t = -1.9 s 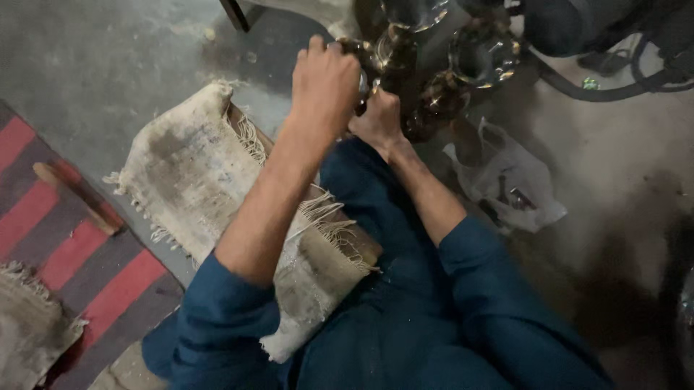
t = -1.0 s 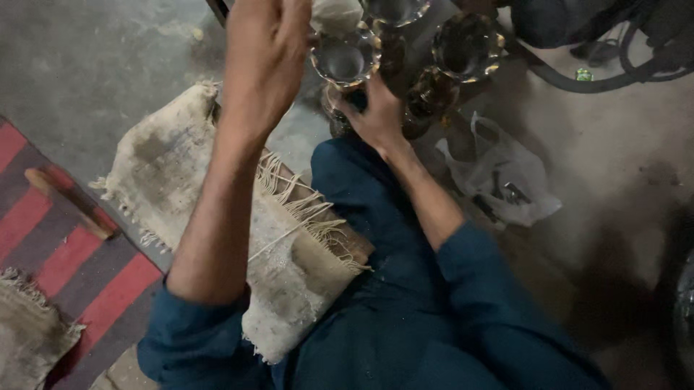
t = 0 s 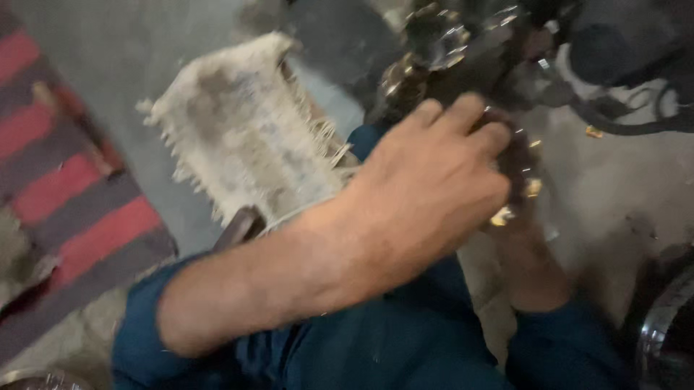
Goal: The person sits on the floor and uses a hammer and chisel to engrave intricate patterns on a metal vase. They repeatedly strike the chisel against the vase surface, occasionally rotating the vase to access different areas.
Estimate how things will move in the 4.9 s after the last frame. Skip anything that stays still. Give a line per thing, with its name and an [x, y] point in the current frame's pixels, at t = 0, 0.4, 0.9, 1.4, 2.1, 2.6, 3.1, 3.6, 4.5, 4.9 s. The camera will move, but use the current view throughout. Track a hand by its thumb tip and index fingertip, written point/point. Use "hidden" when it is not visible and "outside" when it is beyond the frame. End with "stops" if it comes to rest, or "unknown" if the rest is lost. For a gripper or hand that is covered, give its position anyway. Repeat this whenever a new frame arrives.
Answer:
engraved metal vase: [512, 173] [450, 180] [357, 95] [361, 135] [269, 126] [262, 130] [261, 128] [283, 149] stops
dark wooden mallet stick: [239, 230] [239, 230] [239, 230] [239, 230] [239, 230] [239, 230] [239, 230] [219, 244] [183, 256] [191, 257]
small metal chisel: hidden hidden hidden hidden hidden [336, 90] [325, 142] [287, 173] [271, 208] hidden
white cloth wad: [471, 118] [447, 169] hidden hidden hidden hidden hidden hidden hidden hidden
white holding string: hidden hidden [335, 209] [333, 216] [341, 192] [318, 225] stops
left hand: [460, 200]/[470, 184] [338, 219]/[357, 184] [306, 238]/[297, 231] [307, 228]/[296, 230] [297, 198]/[289, 201] [288, 220]/[308, 193] [299, 220]/[311, 190] [233, 265]/[225, 240] [219, 267]/[191, 237] [225, 258]/[209, 228]
right hand: [497, 154]/[486, 123] [452, 149]/[445, 119] [416, 20]/outside [410, 37]/[389, 21] [190, 70]/[218, 69] [325, 89]/[324, 79] [321, 149]/[323, 136] [281, 184]/[278, 169] [278, 213]/[264, 202] [286, 214]/[274, 201]

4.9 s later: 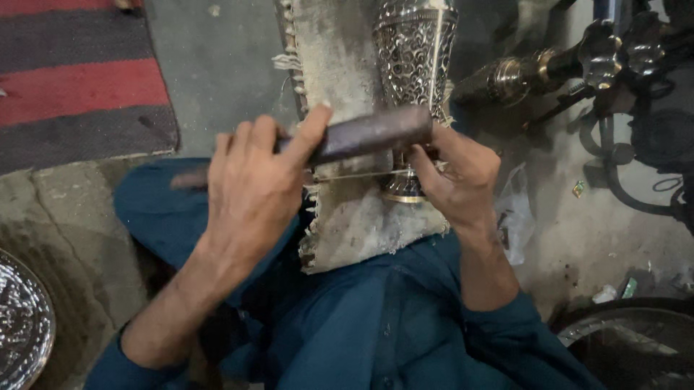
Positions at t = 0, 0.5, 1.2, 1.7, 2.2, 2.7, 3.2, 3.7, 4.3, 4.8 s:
dark wooden mallet stick: [314, 146] [306, 144] [335, 123] [340, 115] [337, 120] [326, 118] [338, 111] [319, 107] [358, 103] [315, 101]
small metal chisel: hidden hidden [428, 131] [441, 130] hidden hidden hidden hidden [451, 116] [456, 116]
left hand: [297, 169]/[319, 110] [304, 149]/[333, 100] [320, 149]/[344, 86] [362, 150]/[343, 78] [348, 125]/[399, 69] [342, 118]/[384, 74] [340, 116]/[391, 59] [343, 93]/[393, 58] [366, 130]/[389, 56] [350, 82]/[403, 48]
right hand: [414, 143]/[418, 116] [415, 145]/[418, 127] [424, 141]/[423, 121] [433, 132]/[440, 109] [431, 137]/[442, 122] [433, 135]/[437, 123] [432, 132]/[438, 124] [445, 124]/[454, 107] [439, 124]/[455, 103] [439, 124]/[442, 112]

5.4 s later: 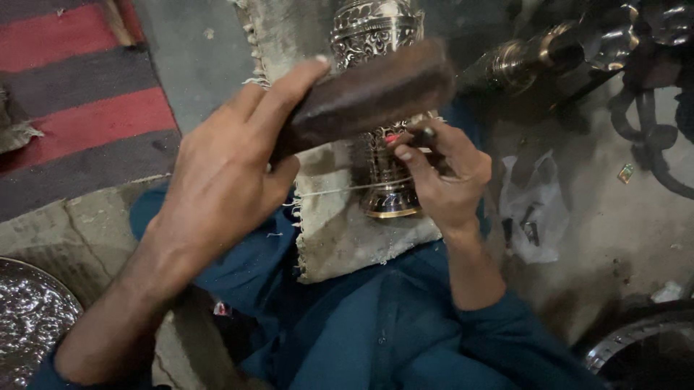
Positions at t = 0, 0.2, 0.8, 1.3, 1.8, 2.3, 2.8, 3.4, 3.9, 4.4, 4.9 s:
dark wooden mallet stick: [304, 119] [327, 111] [323, 122] [275, 115] [320, 103] [362, 89] [326, 98] [353, 90] [325, 81] [368, 77] [325, 54]
small metal chisel: [419, 138] [418, 136] hidden hidden hidden [430, 127] hidden hidden hidden [439, 124] [448, 122]
left hand: [290, 157]/[314, 61] [302, 145]/[335, 45] [291, 112]/[348, 70] [292, 117]/[345, 65] [295, 117]/[347, 46] [319, 112]/[391, 24] [304, 117]/[348, 45] [331, 83]/[396, 40] [342, 86]/[403, 43] [350, 93]/[403, 34] [330, 62]/[396, 20]
right hand: [404, 145]/[416, 123] [406, 144]/[417, 121] [403, 147]/[411, 127] [408, 143]/[411, 127] [410, 144]/[414, 134] [417, 133]/[425, 123] [431, 130]/[437, 122] [429, 131]/[438, 117] [429, 133]/[434, 123] [433, 135]/[432, 126] [440, 129]/[445, 110]

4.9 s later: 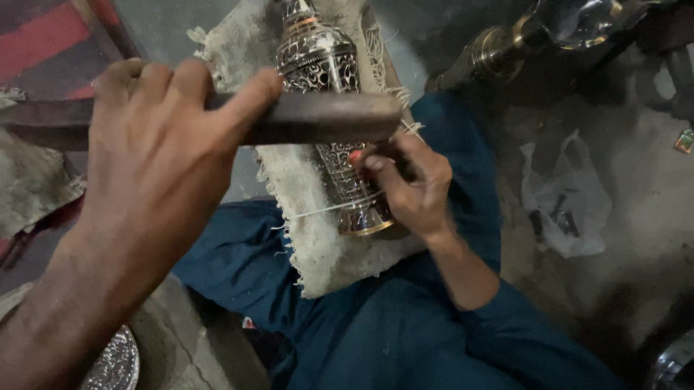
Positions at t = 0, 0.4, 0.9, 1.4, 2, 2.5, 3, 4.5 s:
engraved metal vase: [322, 80] [322, 80] [322, 80] [327, 102] stops
dark wooden mallet stick: [211, 119] [236, 101] [243, 189] [253, 239] [253, 239] [234, 227] [224, 222] [221, 207]
small metal chisel: [376, 151] [377, 145] [428, 124] [414, 145] [364, 176] [331, 195] hidden hidden
left hand: [218, 125]/[269, 75] [254, 110]/[307, 37] [250, 222]/[234, 175] [409, 249]/[420, 232] [343, 258]/[328, 246] [249, 252]/[228, 213] [206, 241]/[196, 187] [209, 231]/[197, 177]
right hand: [370, 158]/[370, 139] [368, 159]/[371, 139] [426, 124]/[427, 111] [413, 143]/[418, 126] [357, 184]/[358, 161] [326, 200]/[322, 184] [330, 202]/[326, 188] [337, 199]/[331, 189]

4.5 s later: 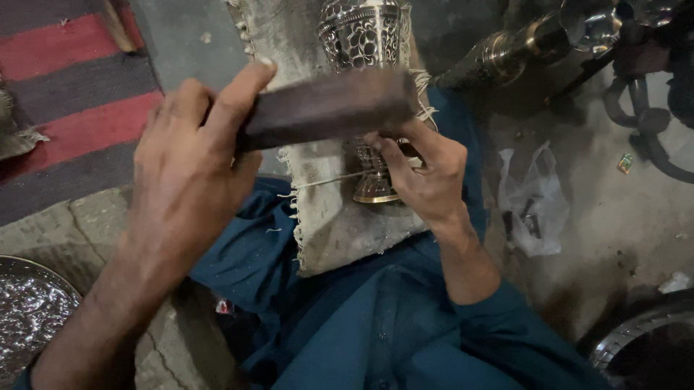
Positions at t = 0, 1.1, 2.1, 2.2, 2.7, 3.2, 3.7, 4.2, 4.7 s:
dark wooden mallet stick: [271, 119] [279, 104] [265, 91] [308, 89] [257, 78] [280, 72] [304, 54] [343, 51] [317, 36]
small metal chisel: hidden [409, 117] hidden hidden [409, 116] [420, 110] [431, 103] [424, 104] [425, 109]
left hand: [251, 147]/[263, 71] [320, 138]/[298, 102] [271, 82]/[320, 43] [284, 98]/[318, 33] [261, 73]/[306, 34] [286, 64]/[346, 24] [332, 115]/[307, 29] [310, 66]/outside [316, 28]/outside
right hand: [382, 134]/[379, 122] [400, 125]/[405, 102] [394, 125]/[403, 113] [396, 123]/[404, 108] [398, 123]/[404, 101] [402, 118]/[408, 101] [421, 112]/[426, 91] [414, 112]/[422, 96] [418, 115]/[421, 98]

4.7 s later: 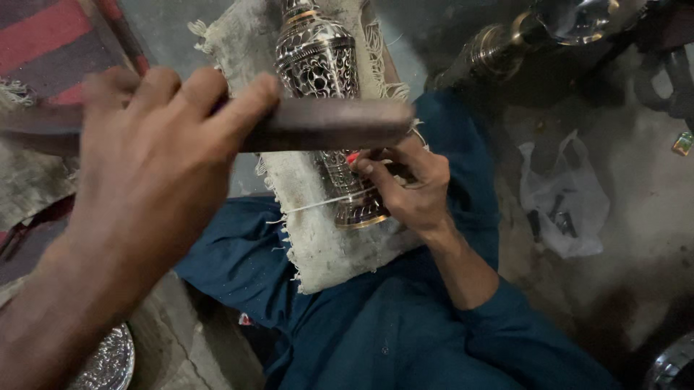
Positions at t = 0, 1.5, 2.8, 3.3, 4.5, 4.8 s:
dark wooden mallet stick: [222, 125] [241, 144] [249, 227] [229, 195] [190, 179] [221, 170]
small metal chisel: [372, 154] [430, 119] [362, 159] [343, 167] stops
left hand: [217, 120]/[263, 82] [219, 193]/[226, 125] [288, 216]/[276, 200] [243, 224]/[228, 181] [208, 180]/[229, 134] [212, 183]/[219, 126]
right hand: [366, 159]/[365, 144] [424, 121]/[422, 105] [355, 172]/[355, 145] [335, 177]/[335, 156] [338, 178]/[329, 160] [341, 176]/[331, 165]

